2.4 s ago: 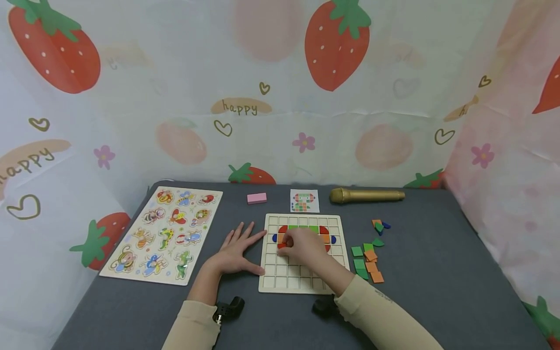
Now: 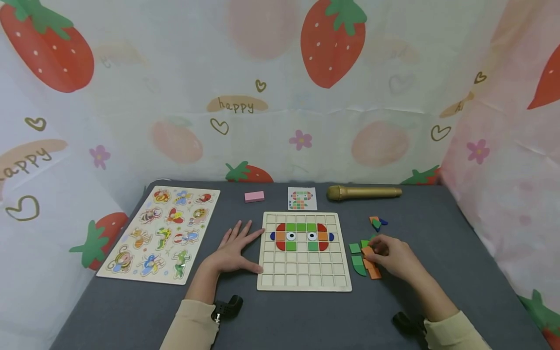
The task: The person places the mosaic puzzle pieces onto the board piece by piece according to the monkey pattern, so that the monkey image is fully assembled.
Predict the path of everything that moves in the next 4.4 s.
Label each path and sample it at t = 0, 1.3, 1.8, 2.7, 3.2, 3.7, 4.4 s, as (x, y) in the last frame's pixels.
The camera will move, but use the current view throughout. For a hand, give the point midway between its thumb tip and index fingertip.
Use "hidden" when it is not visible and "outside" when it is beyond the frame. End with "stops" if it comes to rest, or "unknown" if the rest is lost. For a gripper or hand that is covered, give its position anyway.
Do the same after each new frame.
orange square tile: (367, 251) (341, 244) (320, 245) (291, 256) stops
right hand: (357, 247) (336, 238) (315, 239) (287, 249) (301, 246) (341, 244) (359, 247)

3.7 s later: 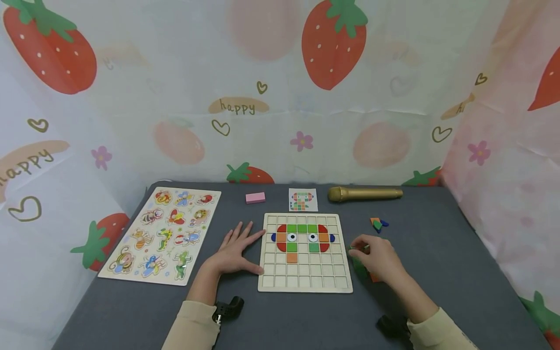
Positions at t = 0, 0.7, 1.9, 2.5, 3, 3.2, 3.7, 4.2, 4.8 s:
orange square tile: (370, 254) (369, 253) (359, 242) (320, 248) (304, 256) stops
right hand: (342, 245) (360, 249) (350, 239) (316, 243) (300, 249) (298, 250) (319, 248) (356, 258) (365, 263)

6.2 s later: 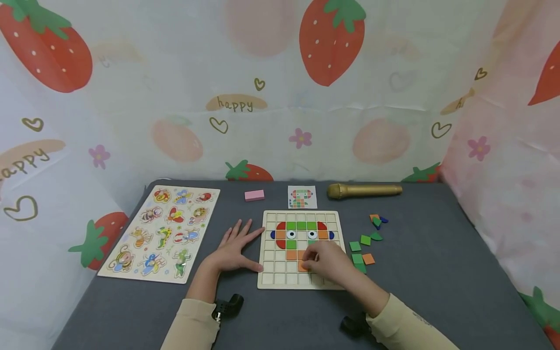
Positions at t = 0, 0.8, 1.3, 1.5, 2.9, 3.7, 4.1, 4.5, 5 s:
orange square tile: (368, 259) (368, 259) (368, 259) (368, 259) (326, 257) (303, 277) stops
right hand: (297, 258) (332, 249) (356, 252) (359, 254) (321, 250) (300, 268) (299, 270) (299, 269) (308, 262)

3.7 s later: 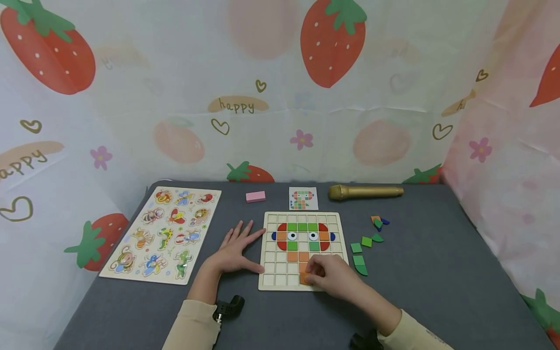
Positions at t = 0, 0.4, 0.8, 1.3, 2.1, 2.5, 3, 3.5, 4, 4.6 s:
green square tile: (356, 248) (356, 248) (356, 248) (356, 248) (356, 248) (356, 248) (356, 246) (350, 242) (329, 247) (299, 261)
right hand: (301, 270) (300, 271) (300, 271) (310, 264) (352, 240) (349, 240) (348, 242) (344, 239) (325, 239) (297, 253)

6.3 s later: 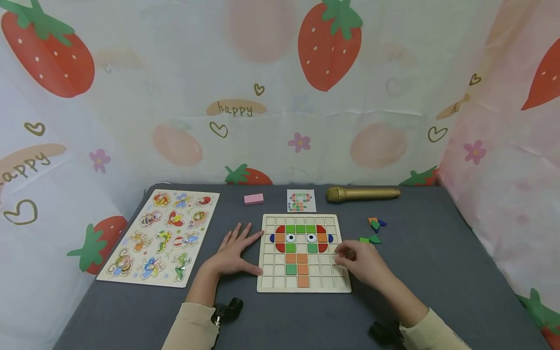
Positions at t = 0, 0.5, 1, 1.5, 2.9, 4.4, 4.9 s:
green square tile: (356, 261) (355, 260) (356, 258) (336, 251) (288, 276) (291, 281) (291, 281)
right hand: (328, 252) (344, 253) (346, 254) (328, 245) (286, 267) (333, 263) (346, 268)

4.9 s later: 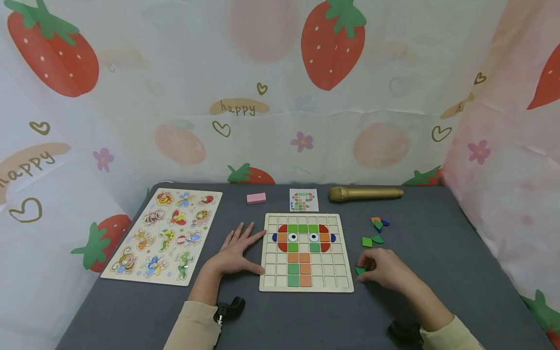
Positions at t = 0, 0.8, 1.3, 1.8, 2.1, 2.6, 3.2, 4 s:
green quarter-circle tile: (361, 270) (345, 255) (323, 257) (316, 269) stops
right hand: (349, 268) (337, 250) (316, 251) (309, 260) (309, 261) (326, 247) (353, 237) (351, 238)

